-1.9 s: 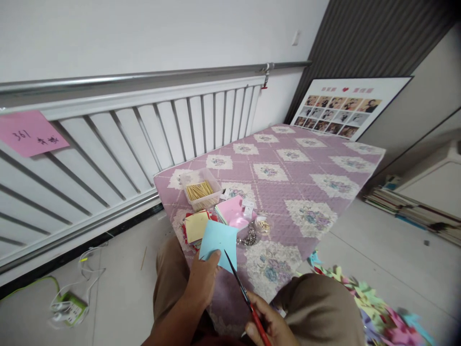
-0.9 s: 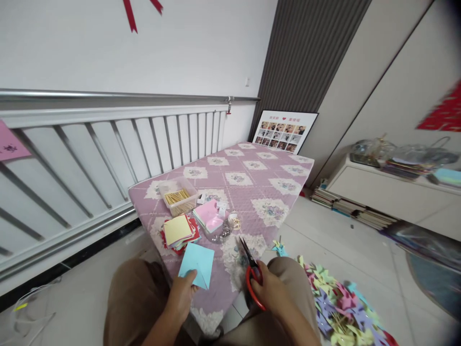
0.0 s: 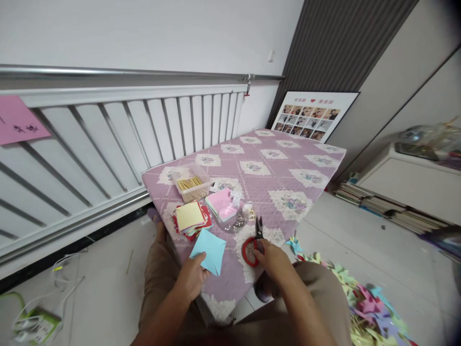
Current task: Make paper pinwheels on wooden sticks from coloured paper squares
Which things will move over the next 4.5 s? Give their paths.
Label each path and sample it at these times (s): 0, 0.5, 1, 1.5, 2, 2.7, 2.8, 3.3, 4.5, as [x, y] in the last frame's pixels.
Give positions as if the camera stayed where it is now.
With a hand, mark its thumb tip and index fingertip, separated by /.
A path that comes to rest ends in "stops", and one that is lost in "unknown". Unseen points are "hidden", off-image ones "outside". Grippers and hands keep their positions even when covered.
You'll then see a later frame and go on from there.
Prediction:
blue paper pinwheel: [209, 252] [223, 243] [226, 247] [224, 248] [225, 250] [225, 250] [225, 250] [221, 247] [227, 256]
right hand: [257, 249]/[257, 244] [236, 263]/[234, 251] [236, 264]/[233, 262] [232, 261]/[231, 269] [233, 259]/[233, 268] [233, 258]/[233, 268] [232, 258]/[233, 268] [235, 262]/[233, 261] [234, 262]/[237, 273]

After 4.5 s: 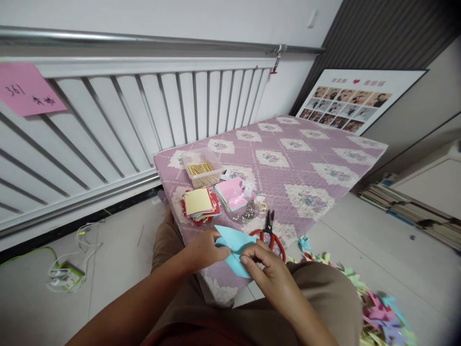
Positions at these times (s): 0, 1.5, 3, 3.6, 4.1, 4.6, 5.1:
blue paper pinwheel: [236, 248] [238, 248] [243, 240] [234, 239] [235, 248] stops
left hand: [229, 251]/[228, 254] [232, 254]/[231, 256] [247, 245]/[244, 242] [233, 239]/[231, 243] [231, 248]/[230, 250] [234, 252]/[235, 255] [234, 253]/[237, 254]
right hand: [243, 256]/[245, 267] [240, 249]/[253, 221] [248, 241]/[262, 230] [265, 245]/[264, 234] [255, 264]/[246, 258] [247, 259]/[247, 268] [243, 254]/[247, 263]

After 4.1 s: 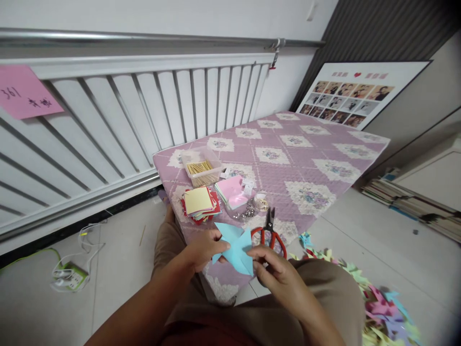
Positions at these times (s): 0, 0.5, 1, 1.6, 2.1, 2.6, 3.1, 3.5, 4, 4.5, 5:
blue paper pinwheel: [235, 247] [238, 249] [238, 247] [238, 247] [239, 246] [240, 248] [242, 249] [242, 250] [243, 246] [242, 244] [243, 242]
left hand: [231, 247]/[230, 249] [234, 251]/[235, 254] [234, 252]/[237, 253] [235, 253]/[236, 254] [235, 252]/[237, 252] [234, 253]/[236, 255] [236, 254]/[237, 254] [235, 255]/[239, 255] [236, 251]/[239, 249] [242, 252]/[240, 247] [246, 245]/[241, 244]
right hand: [255, 262]/[246, 257] [247, 258]/[247, 267] [243, 253]/[247, 262] [243, 252]/[248, 260] [243, 250]/[257, 223] [244, 251]/[255, 222] [245, 252]/[255, 223] [242, 252]/[251, 225] [243, 247]/[257, 225] [244, 243]/[259, 228] [244, 243]/[259, 230]

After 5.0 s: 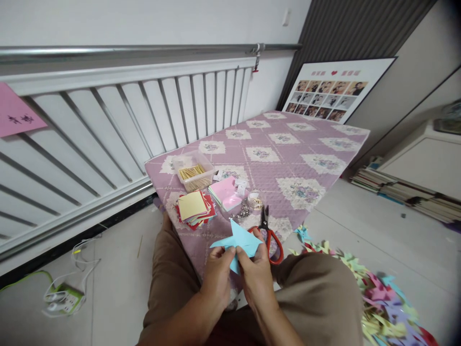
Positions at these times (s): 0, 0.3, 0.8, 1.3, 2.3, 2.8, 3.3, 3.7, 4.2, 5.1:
blue paper pinwheel: [237, 243] [237, 243] [229, 247] [230, 254] [231, 251] [232, 248] [232, 251] [233, 250] [218, 233] [218, 233]
left hand: [239, 246]/[235, 245] [237, 246]/[235, 246] [227, 243]/[224, 245] [225, 251]/[225, 255] [230, 252]/[230, 254] [230, 250]/[230, 253] [231, 252]/[230, 256] [230, 249]/[229, 251] [217, 231]/[217, 230] [218, 231]/[217, 234]
right hand: [238, 243]/[253, 229] [238, 244]/[251, 231] [255, 250]/[250, 244] [246, 263]/[242, 260] [234, 252]/[240, 258] [234, 249]/[239, 227] [237, 249]/[239, 223] [236, 248]/[239, 223] [255, 205]/[253, 208] [229, 199]/[230, 196]

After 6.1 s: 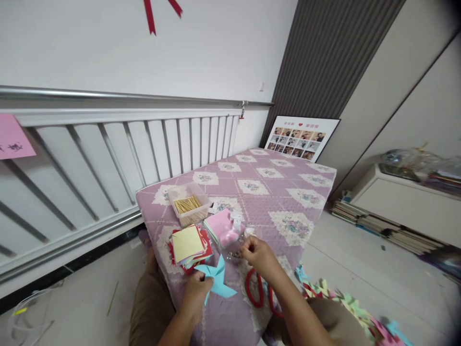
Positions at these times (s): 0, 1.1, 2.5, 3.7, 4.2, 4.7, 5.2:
blue paper pinwheel: [215, 280] [228, 284] [230, 287] [236, 296] [236, 300] [237, 301] [235, 296]
left hand: [214, 277]/[214, 276] [227, 288]/[227, 292] [227, 291]/[226, 301] [226, 298]/[229, 298] [226, 306]/[227, 305] [226, 305]/[228, 306] [229, 300]/[233, 299]
right hand: [241, 246]/[246, 251] [239, 295]/[236, 304] [237, 295]/[240, 307] [234, 296]/[232, 294] [234, 301]/[231, 300] [236, 301]/[233, 299] [234, 297]/[232, 294]

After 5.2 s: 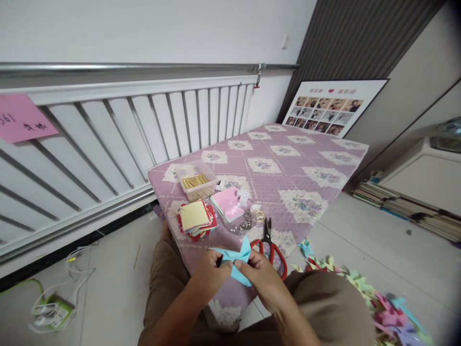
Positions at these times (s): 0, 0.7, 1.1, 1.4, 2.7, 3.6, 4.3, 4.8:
blue paper pinwheel: [236, 260] [228, 249] [221, 240] [220, 240] [220, 237] [219, 239] [210, 228] [219, 239]
wooden stick: hidden hidden hidden hidden hidden [227, 220] [230, 241] [233, 250]
small metal pin: hidden [227, 250] [220, 240] [220, 240] hidden hidden hidden hidden
left hand: [230, 263]/[234, 263] [223, 250]/[223, 249] [217, 241]/[219, 239] [217, 240]/[217, 239] [215, 240]/[215, 240] [216, 239]/[218, 241] [209, 227]/[207, 221] [218, 238]/[218, 232]
right hand: [234, 260]/[233, 258] [231, 248]/[227, 249] [226, 203]/[225, 204] [209, 178]/[208, 181] [195, 179]/[196, 176] [232, 232]/[231, 243] [240, 255]/[240, 262] [235, 255]/[235, 264]

